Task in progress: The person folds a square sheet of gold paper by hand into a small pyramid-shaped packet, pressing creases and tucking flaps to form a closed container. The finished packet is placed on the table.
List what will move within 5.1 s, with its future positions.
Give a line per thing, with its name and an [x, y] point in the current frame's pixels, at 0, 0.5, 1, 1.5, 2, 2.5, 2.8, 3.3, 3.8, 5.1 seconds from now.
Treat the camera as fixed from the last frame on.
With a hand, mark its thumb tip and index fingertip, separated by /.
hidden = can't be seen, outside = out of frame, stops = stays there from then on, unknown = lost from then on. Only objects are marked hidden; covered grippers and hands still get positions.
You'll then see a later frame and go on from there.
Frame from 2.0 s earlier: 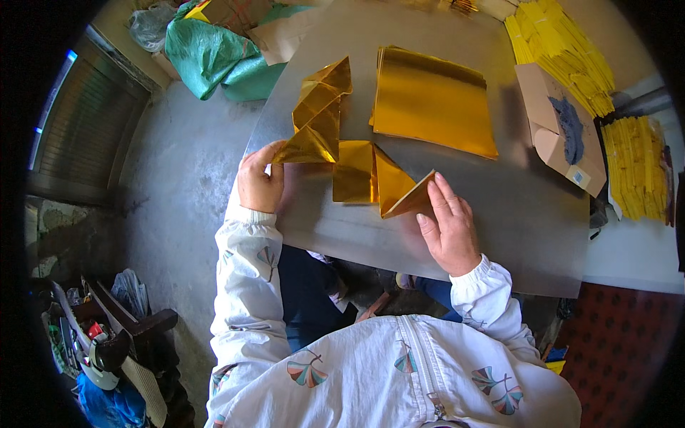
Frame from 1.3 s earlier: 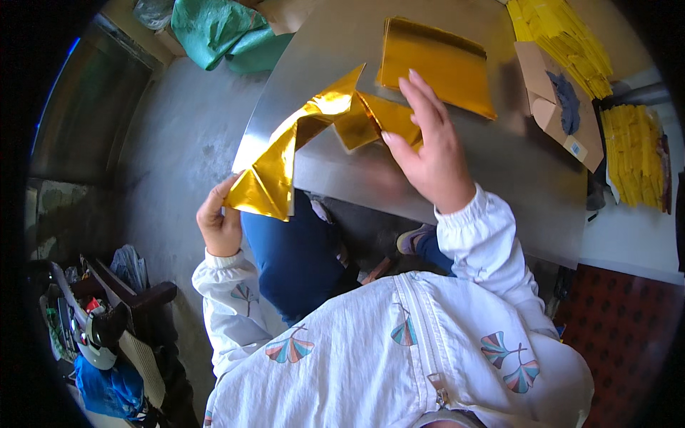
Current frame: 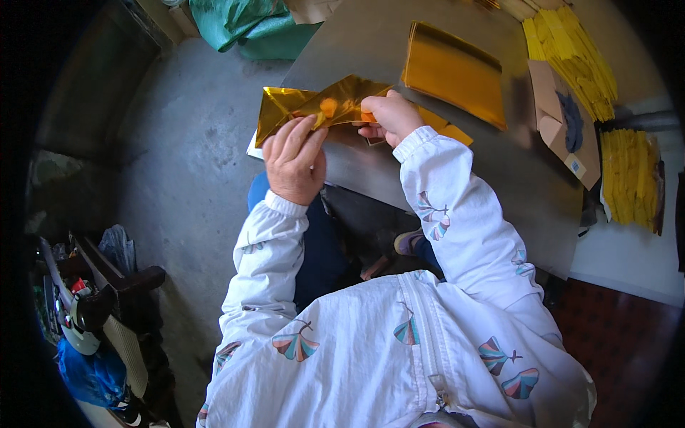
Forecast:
creased gold foil paper with pointed folds: [326, 105] [308, 97] [304, 100] [299, 100] [314, 84] [314, 84] [314, 84] [314, 84] [322, 76] [317, 65]
partly folded gold foil paper: [439, 125] [439, 125] [439, 125] [439, 125] [439, 125] [409, 133] [409, 139] [410, 152] [406, 150] [407, 146]
left hand: [313, 140]/[318, 122] [314, 113]/[304, 113] [295, 110]/[292, 101] [305, 141]/[309, 122] [324, 134]/[323, 110] [326, 126]/[330, 106] [328, 124]/[332, 104] [324, 123]/[330, 102] [335, 127]/[346, 106] [370, 119]/[351, 89]
right hand: [362, 102]/[367, 101] [365, 85]/[369, 70] [332, 109]/[335, 89] [328, 111]/[327, 90] [350, 162]/[337, 130] [460, 168]/[445, 145] [449, 174]/[441, 161] [452, 183]/[444, 173] [453, 180]/[444, 169] [458, 179]/[453, 171]

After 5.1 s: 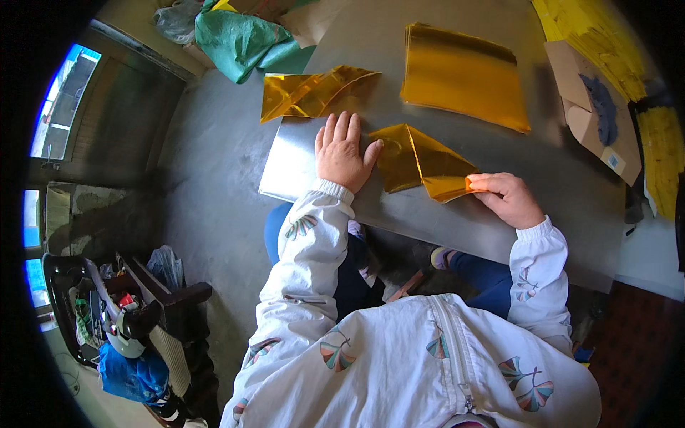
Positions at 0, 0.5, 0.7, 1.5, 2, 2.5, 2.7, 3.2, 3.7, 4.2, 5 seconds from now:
creased gold foil paper with pointed folds: [314, 94] [326, 89] [335, 95] [334, 97] [333, 97] [331, 100] [337, 104] [333, 108] [317, 109] [304, 116] [333, 148]
left hand: [377, 140]/[354, 111] [345, 102]/[336, 97] [349, 106]/[342, 103] [345, 114]/[354, 102] [351, 116]/[351, 101] [351, 118]/[349, 104] [330, 122]/[326, 110] [297, 117]/[268, 99] [275, 120]/[269, 116] [260, 148]/[261, 145] [292, 170]/[311, 141]
right hand: [478, 193]/[473, 184] [479, 194]/[473, 187] [478, 194]/[473, 187] [473, 198]/[470, 189] [469, 203]/[466, 195] [470, 203]/[466, 195] [474, 203]/[468, 195] [473, 203]/[468, 193] [471, 220]/[469, 181] [307, 139]/[322, 142] [337, 172]/[322, 153]

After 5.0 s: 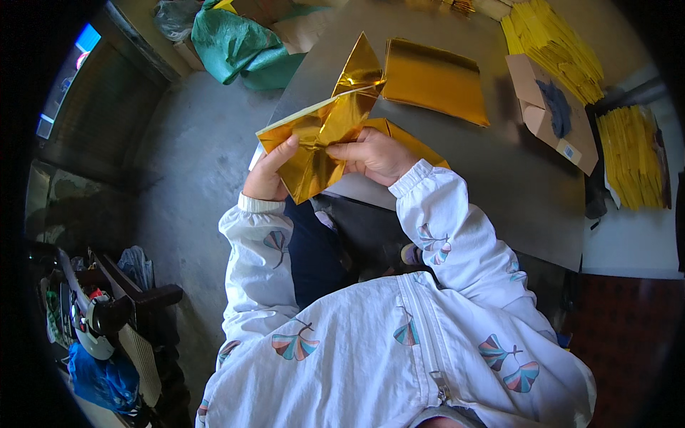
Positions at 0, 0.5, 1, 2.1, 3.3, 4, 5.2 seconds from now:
creased gold foil paper with pointed folds: [326, 126] [329, 141] [318, 133] [294, 109] [308, 104] [311, 114] [312, 107]
left hand: [291, 139]/[306, 120] [295, 144]/[311, 118] [277, 143]/[295, 133] [271, 117]/[287, 119] [313, 102]/[318, 102] [361, 133]/[334, 110] [399, 181]/[405, 162]
right hand: [329, 144]/[315, 132] [326, 156]/[318, 148] [354, 107]/[346, 116] [310, 111]/[305, 108] [344, 87]/[343, 92] [358, 91]/[358, 89] [434, 190]/[432, 164]

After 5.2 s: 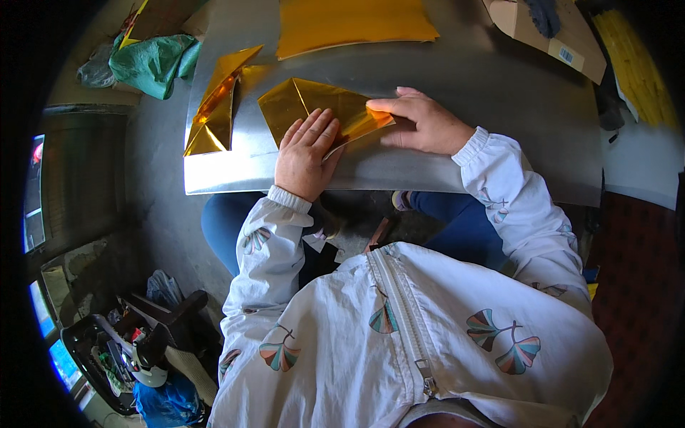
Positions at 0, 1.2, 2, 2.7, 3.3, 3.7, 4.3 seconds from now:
partly folded gold foil paper: [319, 109] [318, 119] [314, 114] [321, 112] [337, 114] stops
left hand: [337, 142]/[337, 118] [332, 151]/[326, 139] [327, 143]/[319, 135] [329, 148]/[290, 103] [294, 137]/[280, 111] [216, 118]/[209, 99] [228, 120]/[219, 95]
right hand: [386, 140]/[375, 107] [383, 123]/[385, 118] [369, 108]/[382, 111] [372, 105]/[383, 108] [379, 107]/[389, 109] [383, 109]/[392, 110] [385, 110]/[393, 110]

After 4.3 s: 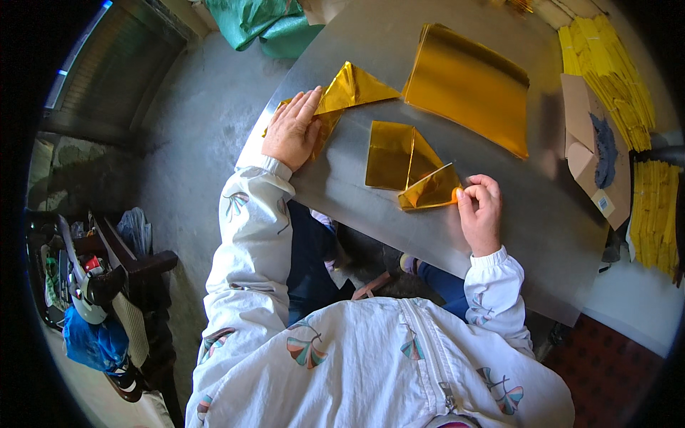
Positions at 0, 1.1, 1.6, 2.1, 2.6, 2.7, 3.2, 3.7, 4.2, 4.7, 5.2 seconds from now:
partly folded gold foil paper: [411, 168] [409, 164] [408, 167] [421, 170] [428, 173] [428, 175] [422, 188] [413, 195] [407, 190] [411, 210] [426, 216]
left hand: [315, 120]/[320, 90] [315, 118]/[319, 96] [314, 118]/[318, 95] [313, 116]/[318, 88] [316, 120]/[306, 93] [336, 146]/[324, 131] [392, 184]/[388, 188] [393, 156]/[393, 147] [412, 248]/[424, 214] [398, 233]/[418, 222] [403, 246]/[429, 212]
right hand: [459, 194]/[465, 197] [458, 191]/[464, 197] [461, 199]/[465, 198] [449, 234]/[455, 230] [430, 237]/[434, 232] [426, 237]/[431, 233] [407, 246]/[411, 240] [467, 224]/[457, 198] [428, 255]/[447, 213] [436, 255]/[438, 241] [456, 207]/[451, 206]

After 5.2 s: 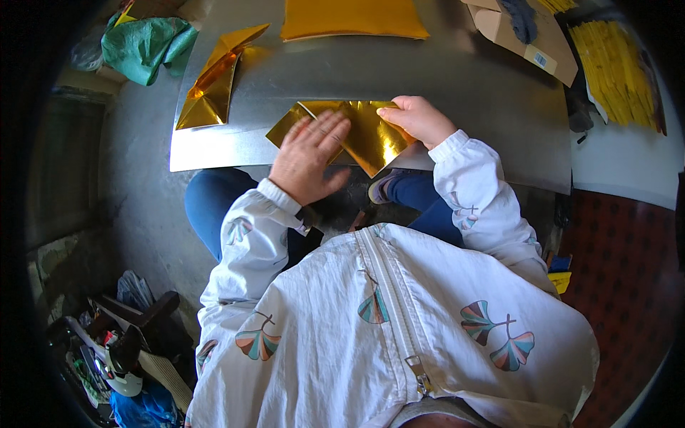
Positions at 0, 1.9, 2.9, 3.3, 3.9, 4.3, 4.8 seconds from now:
partly folded gold foil paper: [351, 131] [342, 126] [349, 126] [350, 125] [346, 125] [339, 123] [324, 127]
left hand: [340, 167]/[347, 122] [353, 150]/[350, 139] [357, 119]/[344, 119] [358, 118]/[342, 118] [359, 118]/[340, 118] [353, 114]/[335, 110] [383, 178]/[364, 128]
right hand: [378, 110]/[376, 114] [409, 141]/[410, 130] [402, 139]/[410, 146] [405, 139]/[414, 145] [403, 140]/[408, 132] [402, 148]/[378, 131] [403, 148]/[379, 131]

